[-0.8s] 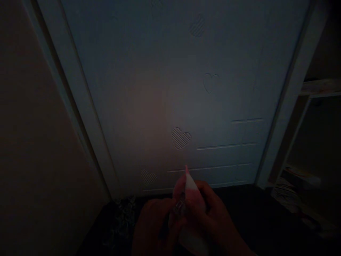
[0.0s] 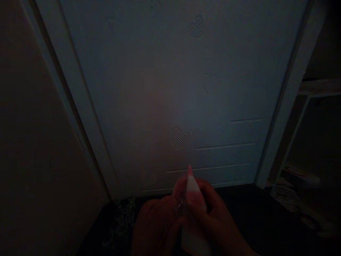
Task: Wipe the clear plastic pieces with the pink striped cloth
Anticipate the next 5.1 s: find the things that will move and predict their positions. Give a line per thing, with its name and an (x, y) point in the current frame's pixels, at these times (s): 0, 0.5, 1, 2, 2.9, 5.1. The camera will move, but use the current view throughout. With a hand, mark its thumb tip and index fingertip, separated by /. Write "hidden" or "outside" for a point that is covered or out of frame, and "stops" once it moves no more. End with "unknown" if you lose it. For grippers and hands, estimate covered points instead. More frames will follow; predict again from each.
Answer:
pink and white striped cloth: (193, 210) (191, 203) (192, 208) stops
left hand: (177, 217)/(177, 202) (178, 218)/(181, 206) (182, 220)/(183, 213) (180, 221)/(179, 208) (186, 224)/(185, 216) unknown
right hand: (186, 199)/(183, 188) (186, 196)/(185, 190) (188, 197)/(184, 191) (185, 198)/(182, 195) (188, 198)/(183, 193) (189, 199)/(185, 188)

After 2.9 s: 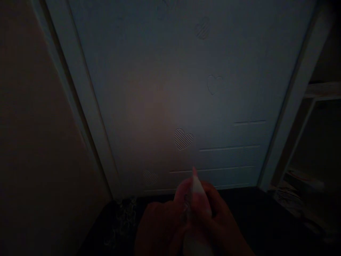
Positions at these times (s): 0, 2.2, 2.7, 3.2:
clear plastic piece: (187, 206) hidden hidden (176, 205)
right hand: (192, 199)/(187, 194) (193, 200)/(189, 189) (191, 204)/(189, 198) (187, 205)/(185, 209)

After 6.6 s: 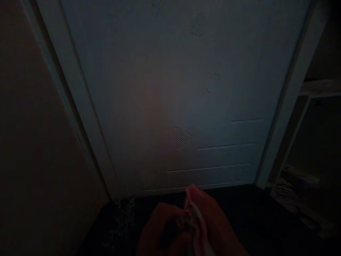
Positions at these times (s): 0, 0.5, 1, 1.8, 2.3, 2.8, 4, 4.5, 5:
pink and white striped cloth: (197, 219) (199, 215) (196, 212) (192, 204) (187, 215) (175, 224) hidden hidden hidden
clear plastic piece: (185, 220) (186, 209) (188, 198) (189, 199) (184, 201) (170, 213) hidden (188, 235) (188, 236)
right hand: (190, 188)/(188, 209) (198, 185)/(183, 189) (200, 184)/(185, 179) (193, 197)/(173, 196) (185, 204)/(171, 211) (169, 215)/(163, 224) unknown

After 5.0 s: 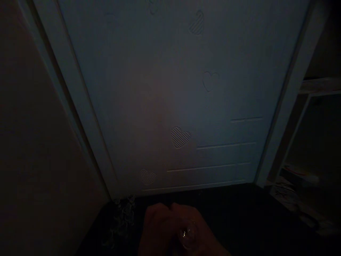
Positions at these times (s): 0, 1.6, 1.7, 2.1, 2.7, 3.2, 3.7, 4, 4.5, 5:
pink and white striped cloth: hidden hidden hidden (183, 230) (177, 220) (183, 220) (185, 219) (182, 220) (182, 219) (182, 216)
clear plastic piece: (186, 235) (184, 229) (183, 228) (182, 228) (176, 226) (175, 224) (171, 215) (171, 212) (170, 211) (164, 209)
left hand: (184, 233)/(187, 225) (179, 232)/(180, 220) (175, 229)/(177, 217) (178, 235)/(173, 217) (172, 227)/(170, 212) (176, 229)/(175, 208) (178, 218)/(174, 205) (173, 214)/(173, 199) (170, 212)/(168, 191) (173, 207)/(169, 203)

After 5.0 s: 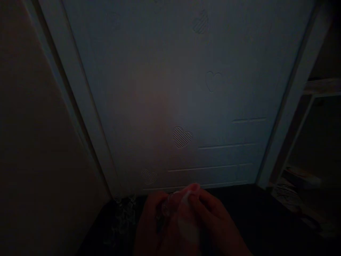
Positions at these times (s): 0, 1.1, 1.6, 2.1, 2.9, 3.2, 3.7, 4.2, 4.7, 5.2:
pink and white striped cloth: (186, 215) (184, 212) (183, 214) (188, 211) (190, 213) (188, 206) (185, 199) (185, 200) (186, 201) (185, 203)
clear plastic piece: (167, 208) (166, 207) (175, 205) (178, 203) (181, 201) (180, 198) (177, 196) (179, 198) stops
left hand: (176, 207)/(172, 202) (174, 206)/(173, 191) (178, 209)/(175, 191) unknown
right hand: (186, 192)/(176, 199) (190, 195)/(175, 197) (183, 201)/(179, 203) (192, 188)/(187, 194) (196, 186)/(188, 194) (194, 189)/(189, 194) (192, 193)/(192, 194) (193, 190)/(191, 198) (187, 197)/(191, 190) (188, 195)/(189, 189)

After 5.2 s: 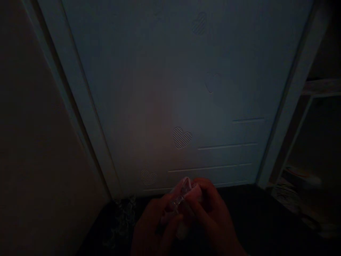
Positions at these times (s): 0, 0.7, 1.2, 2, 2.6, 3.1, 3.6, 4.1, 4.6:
pink and white striped cloth: (184, 203) (185, 207) (187, 208) (188, 212) (189, 214) (191, 213) (191, 214) (193, 215) (193, 216)
clear plastic piece: (179, 199) (180, 201) (182, 201) (180, 201) (181, 201) (180, 201) (178, 205) (178, 208) (178, 211)
left hand: (177, 213)/(177, 198) (175, 212)/(175, 198) (178, 216)/(178, 199) (175, 215)/(176, 199) (177, 214)/(176, 201) (174, 211)/(173, 204) (176, 210)/(177, 217) unknown
right hand: (187, 196)/(189, 189) (192, 192)/(190, 193) (200, 187)/(193, 192) (192, 192)/(190, 192) (195, 190)/(189, 194) (190, 194)/(191, 194) (191, 199)/(191, 197) (191, 199)/(190, 199) (193, 198)/(189, 203)

